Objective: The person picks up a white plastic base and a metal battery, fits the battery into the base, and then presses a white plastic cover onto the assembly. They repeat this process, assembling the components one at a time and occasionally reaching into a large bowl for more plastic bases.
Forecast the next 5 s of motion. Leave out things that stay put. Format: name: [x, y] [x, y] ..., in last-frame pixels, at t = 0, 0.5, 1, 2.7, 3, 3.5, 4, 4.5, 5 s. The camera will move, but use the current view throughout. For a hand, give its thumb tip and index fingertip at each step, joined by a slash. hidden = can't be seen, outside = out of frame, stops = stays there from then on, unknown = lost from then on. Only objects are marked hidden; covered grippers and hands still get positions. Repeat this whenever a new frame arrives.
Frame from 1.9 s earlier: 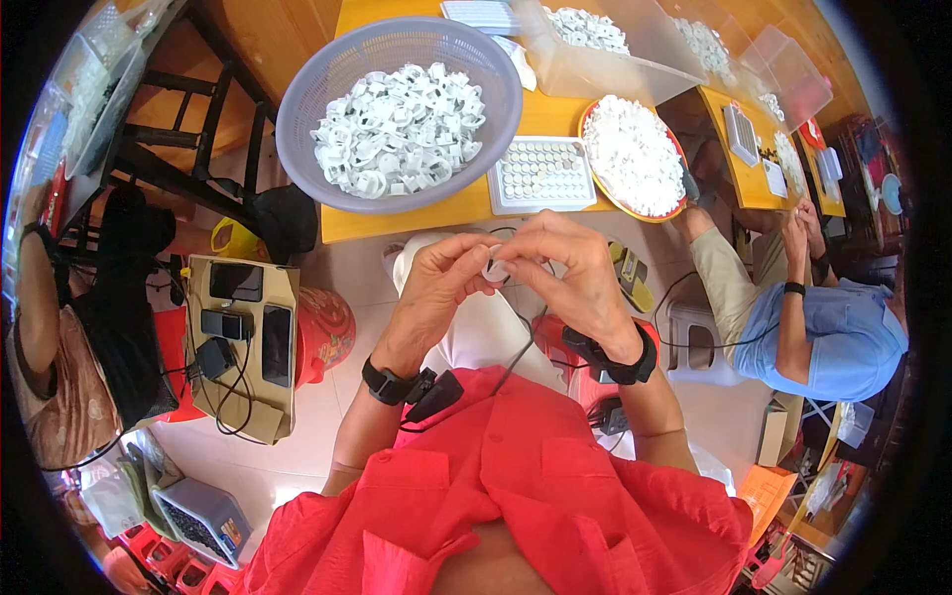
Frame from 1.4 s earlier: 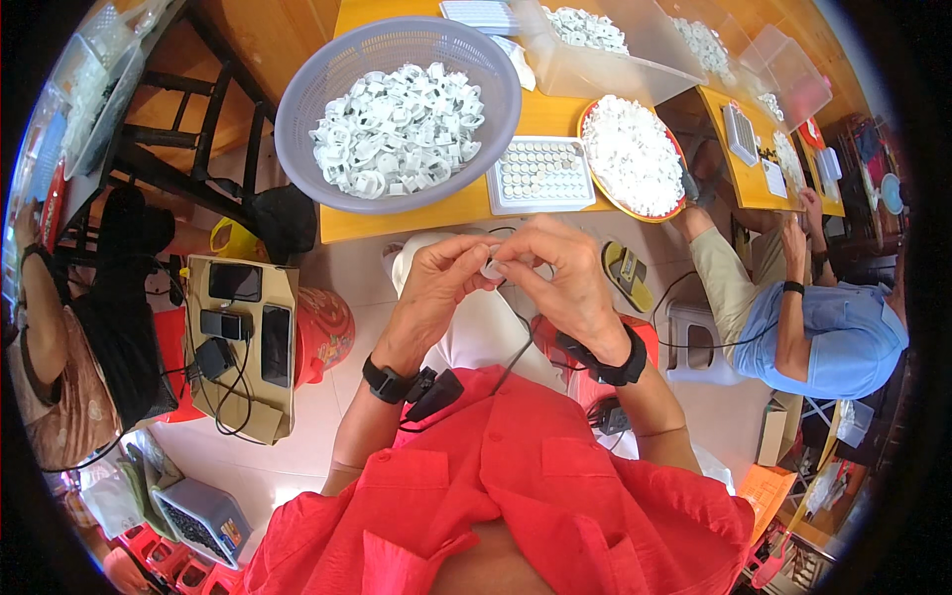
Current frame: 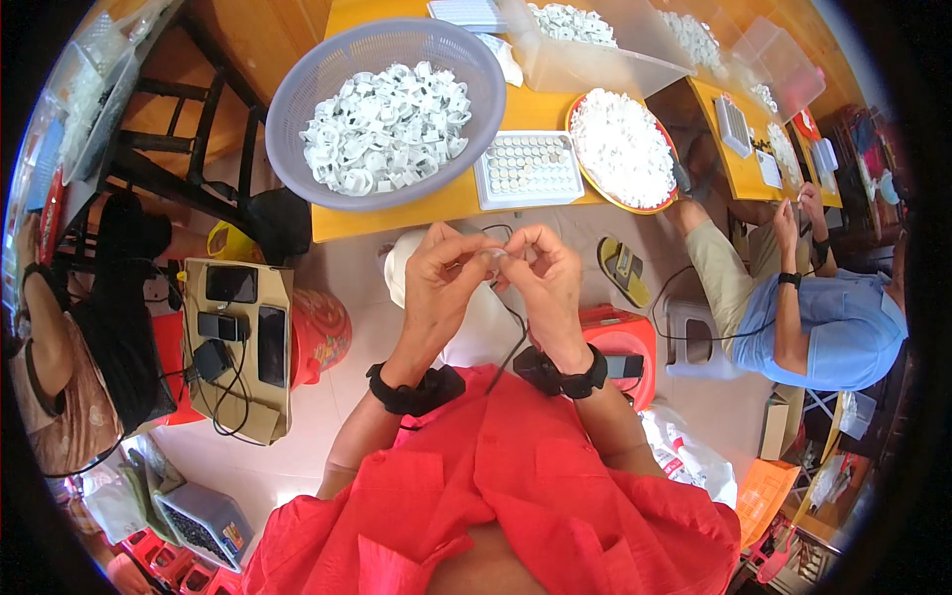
round white plastic base: hidden hidden hidden hidden hidden hidden [451, 168] [492, 243] [486, 239]
left hand: [490, 256]/[498, 242] [487, 263]/[497, 237] [480, 272]/[490, 250] [470, 256]/[478, 250] [476, 256]/[486, 250] [469, 253]/[477, 246] [459, 255]/[468, 241] [487, 255]/[492, 223] [465, 237]/[487, 219]
right hand: [498, 256]/[507, 253] [508, 251]/[511, 245] [502, 260]/[502, 253] [589, 82]/[584, 72] [549, 156]/[550, 149] [413, 163]/[407, 147] [468, 178]/[457, 159] [501, 257]/[496, 228] [566, 220]/[567, 207]

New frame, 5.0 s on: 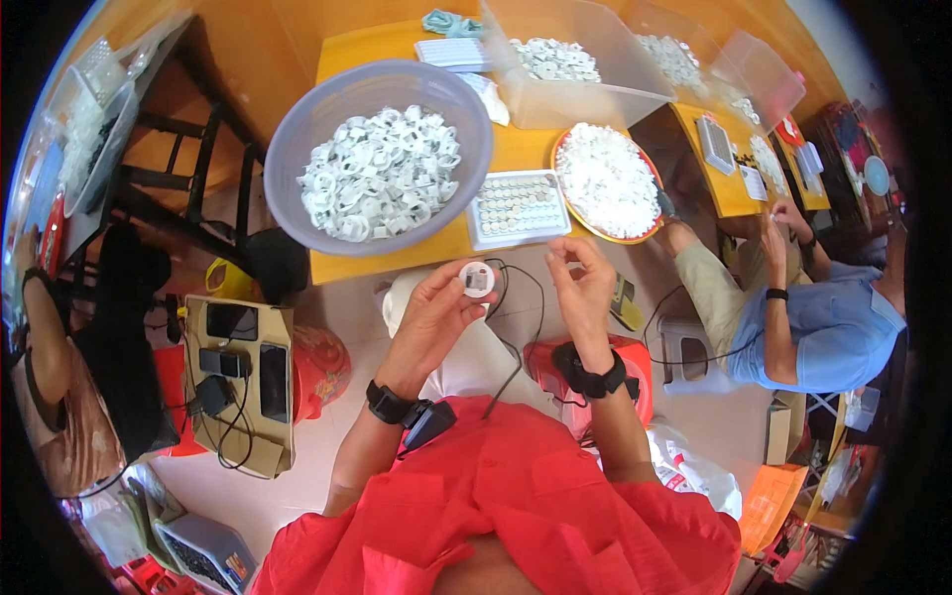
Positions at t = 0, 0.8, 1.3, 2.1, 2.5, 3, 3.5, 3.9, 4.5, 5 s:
left hand: [456, 280]/[477, 260] [447, 287]/[462, 265] [459, 287]/[470, 263] [477, 289]/[484, 266] [465, 281]/[481, 266] [462, 291]/[475, 273] [447, 291]/[462, 275] [445, 287]/[460, 270] [452, 285]/[465, 266] [462, 290]/[472, 271]
right hand: [552, 256]/[553, 244] [551, 201]/[553, 196] [529, 255]/[529, 246] [503, 302]/[490, 283] [522, 296]/[513, 276] [522, 291]/[512, 271] [525, 212]/[523, 205] [524, 215]/[521, 210] [499, 277]/[499, 268] [495, 286]/[495, 283]

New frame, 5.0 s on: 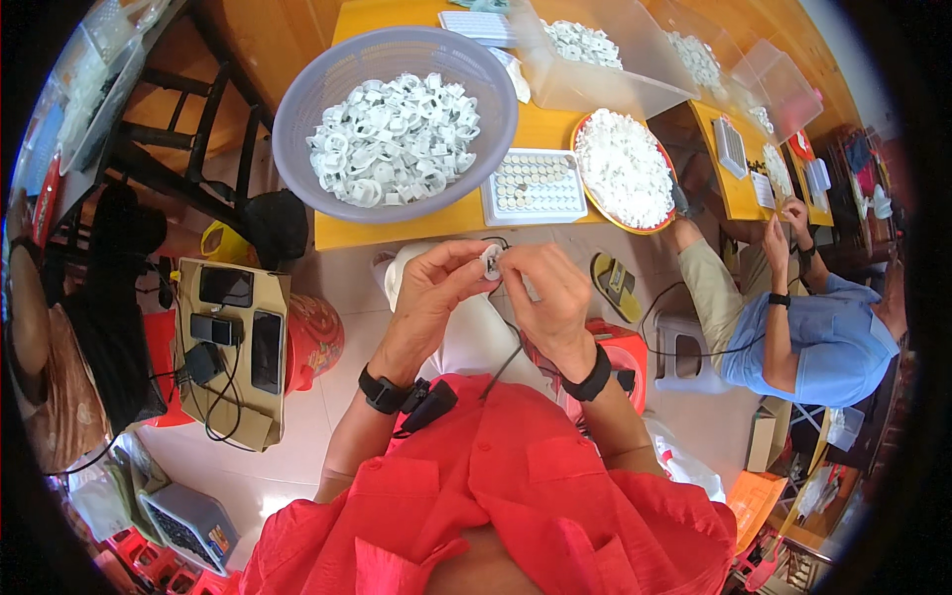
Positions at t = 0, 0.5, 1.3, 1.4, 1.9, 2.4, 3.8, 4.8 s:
round white plastic base: [491, 263] [492, 267] [494, 266] [497, 269] [503, 276] [503, 281] [484, 273] [489, 274]
left hand: [478, 265]/[488, 246] [483, 269]/[491, 249] [479, 262]/[496, 247] [483, 265]/[500, 250] [492, 274]/[506, 260] [496, 285]/[503, 265] [467, 268]/[479, 255] [469, 268]/[486, 254]
right hand: [512, 263]/[514, 260] [507, 270]/[508, 262] [506, 270]/[503, 260] [506, 270]/[507, 260] [508, 277]/[517, 264] [504, 280]/[514, 259] [645, 177]/[646, 173] [545, 236]/[533, 227]

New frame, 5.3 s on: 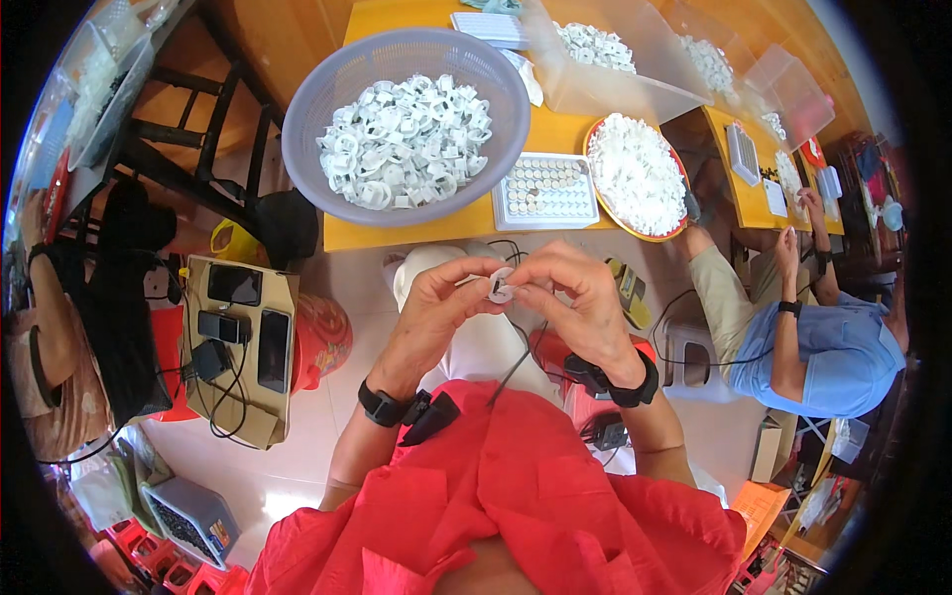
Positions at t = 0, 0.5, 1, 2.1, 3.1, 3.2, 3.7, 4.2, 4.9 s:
round white plastic base: [501, 286] [508, 297] [513, 290] [503, 281] [519, 276] [518, 272] [512, 266] [525, 249] hidden
white plastic cover: [506, 278] [509, 296] [515, 288] [503, 281] [519, 277] [518, 274] [512, 268] [525, 249] hidden
left hand: [485, 283]/[501, 264] [495, 287]/[511, 272] [504, 287]/[515, 275] [494, 275]/[497, 266] [505, 287]/[511, 263] [507, 284]/[513, 257] [503, 279]/[509, 263] [500, 269]/[502, 241] [446, 270]/[455, 259]
right hand: [523, 290]/[516, 280] [525, 293]/[519, 283] [527, 297]/[528, 279] [517, 286]/[518, 273] [530, 280]/[530, 268] [530, 276]/[533, 263] [528, 282]/[534, 276] [542, 254]/[544, 250] [465, 139]/[457, 131]

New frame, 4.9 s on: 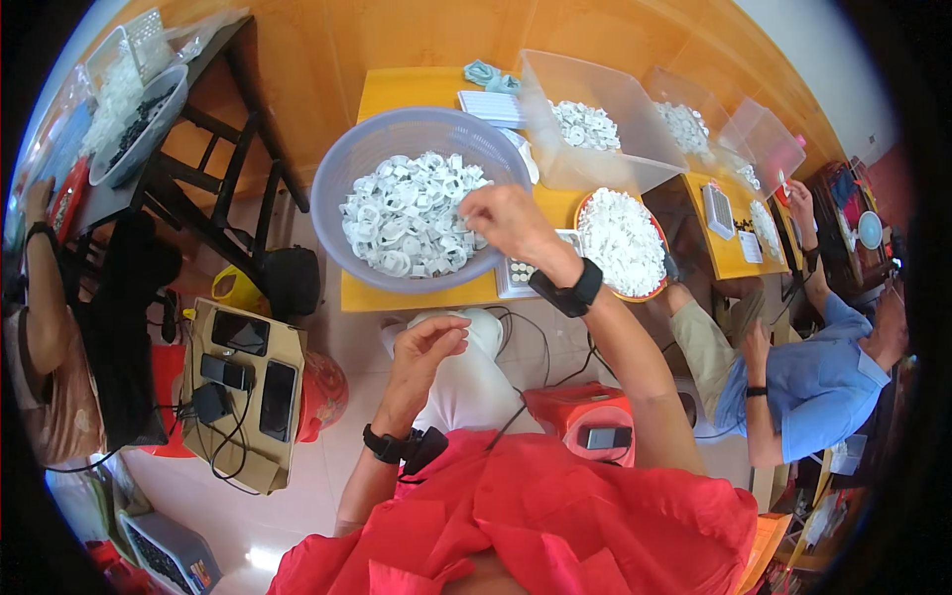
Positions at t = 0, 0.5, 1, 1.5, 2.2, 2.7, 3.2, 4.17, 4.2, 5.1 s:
round white plastic base: hidden hidden [486, 305] [507, 322] [507, 347] [501, 336] [500, 330] [507, 333] stops
left hand: [457, 333]/[465, 323] [460, 337]/[469, 329] [465, 309]/[485, 290] [489, 326]/[505, 303] [489, 330]/[509, 325] [487, 333]/[506, 320] [487, 326]/[504, 313] [498, 338]/[508, 317] [498, 338]/[508, 317] [489, 336]/[503, 322]
right hand: [475, 217]/[468, 209] [454, 229]/[453, 225] [511, 330]/[500, 313] [505, 342]/[515, 298] [518, 361]/[517, 331] [547, 285]/[547, 276] [542, 279]/[544, 274] [519, 344]/[516, 335] [519, 345]/[516, 335] [523, 359]/[517, 340]

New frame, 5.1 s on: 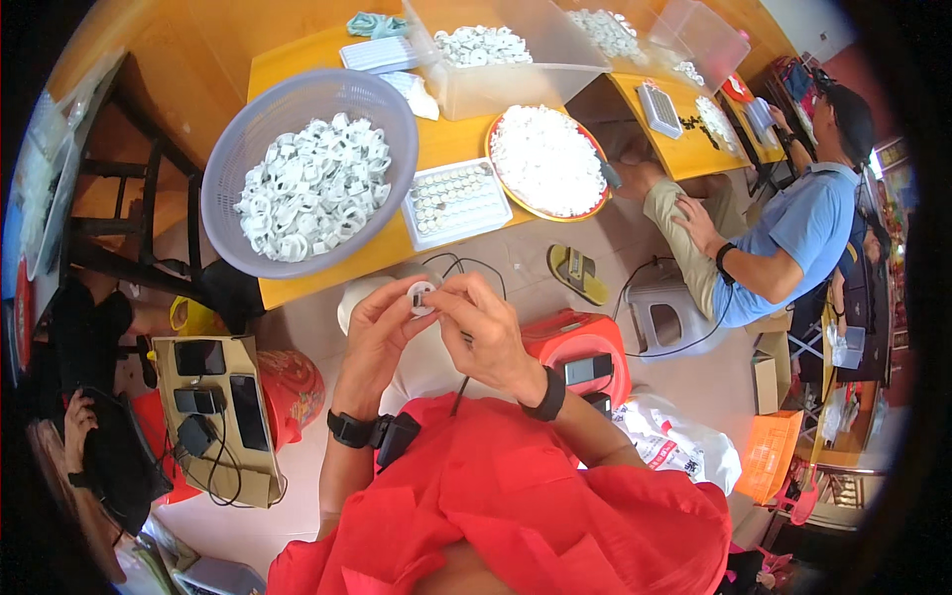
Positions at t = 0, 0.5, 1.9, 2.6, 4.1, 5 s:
round white plastic base: [422, 297] [410, 301] [415, 301] [401, 304] [396, 297] [408, 296]
white plastic cover: hidden hidden [496, 203] [478, 223] hidden hidden
metal button battery: hidden hidden hidden hidden [464, 208] [410, 292]
left hand: [406, 299]/[420, 279] [393, 304]/[408, 281] [393, 300]/[412, 280] [379, 304]/[399, 280] [375, 296]/[393, 276] [393, 299]/[404, 276]
right hand: [449, 315]/[434, 297] [547, 195]/[544, 183] [507, 205]/[502, 190] [489, 229]/[480, 215] [472, 216]/[470, 204] [426, 293]/[423, 285]

